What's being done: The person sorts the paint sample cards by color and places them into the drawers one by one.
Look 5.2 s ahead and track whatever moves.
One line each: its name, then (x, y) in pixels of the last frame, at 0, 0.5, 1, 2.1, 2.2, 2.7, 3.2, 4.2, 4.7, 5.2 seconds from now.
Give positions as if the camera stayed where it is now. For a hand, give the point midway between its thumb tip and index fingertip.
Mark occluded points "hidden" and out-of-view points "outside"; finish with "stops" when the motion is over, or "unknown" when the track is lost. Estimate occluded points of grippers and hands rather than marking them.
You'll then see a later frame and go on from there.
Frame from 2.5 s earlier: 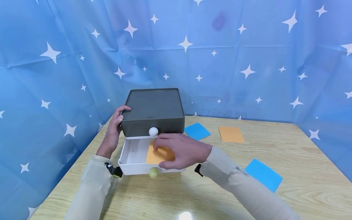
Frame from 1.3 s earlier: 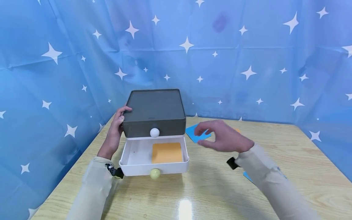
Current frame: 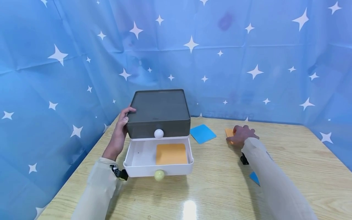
orange paint sample card: (235, 136) (235, 137) (233, 136) (212, 148) (207, 150) (188, 163) (164, 167) (161, 157) (162, 158) (165, 153)
right hand: (235, 137) (235, 135) (232, 133) (210, 146) (207, 149) (186, 160) (169, 168) (162, 160) (160, 168) (163, 180)

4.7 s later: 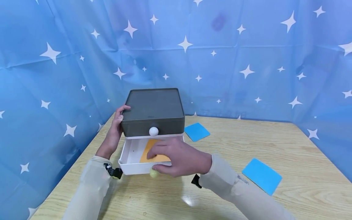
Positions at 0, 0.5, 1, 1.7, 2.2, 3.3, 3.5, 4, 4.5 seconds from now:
white drawer with green knob: (153, 157) (153, 157) (153, 157) (153, 151) (155, 145) (154, 141) stops
green drawer with gray knob: hidden hidden hidden hidden (152, 156) (152, 156) (155, 155) (155, 156) (156, 167)
right hand: (155, 165) (158, 177) (160, 171) (158, 164) (159, 153) (159, 159) (162, 161) (162, 162) (166, 180)

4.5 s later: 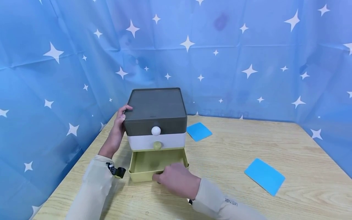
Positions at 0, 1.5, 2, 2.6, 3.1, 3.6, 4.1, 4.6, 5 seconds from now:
blue paint sample card: (199, 131) (199, 131) (196, 131) (202, 135) (208, 150) (199, 161) (181, 168) (166, 165) (164, 164)
right hand: (168, 179) (199, 131) (199, 133) (206, 137) (213, 155) (204, 166) (187, 175) (171, 171) (169, 170)

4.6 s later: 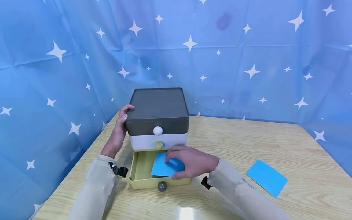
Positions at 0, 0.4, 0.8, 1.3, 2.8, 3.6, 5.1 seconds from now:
blue paint sample card: (267, 178) (267, 178) (267, 178) (267, 178) (266, 180) (244, 167) (172, 169)
right hand: (173, 171) (171, 170) (174, 171) (224, 166) (265, 181) (243, 170) (179, 173)

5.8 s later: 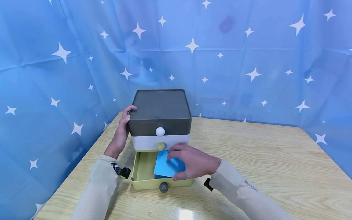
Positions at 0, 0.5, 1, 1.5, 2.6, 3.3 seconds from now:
green drawer with gray knob: (162, 172) (162, 172) (162, 172) (162, 172) (161, 162) (160, 155)
right hand: (175, 171) (175, 171) (173, 174) (169, 197) (165, 175) (165, 163)

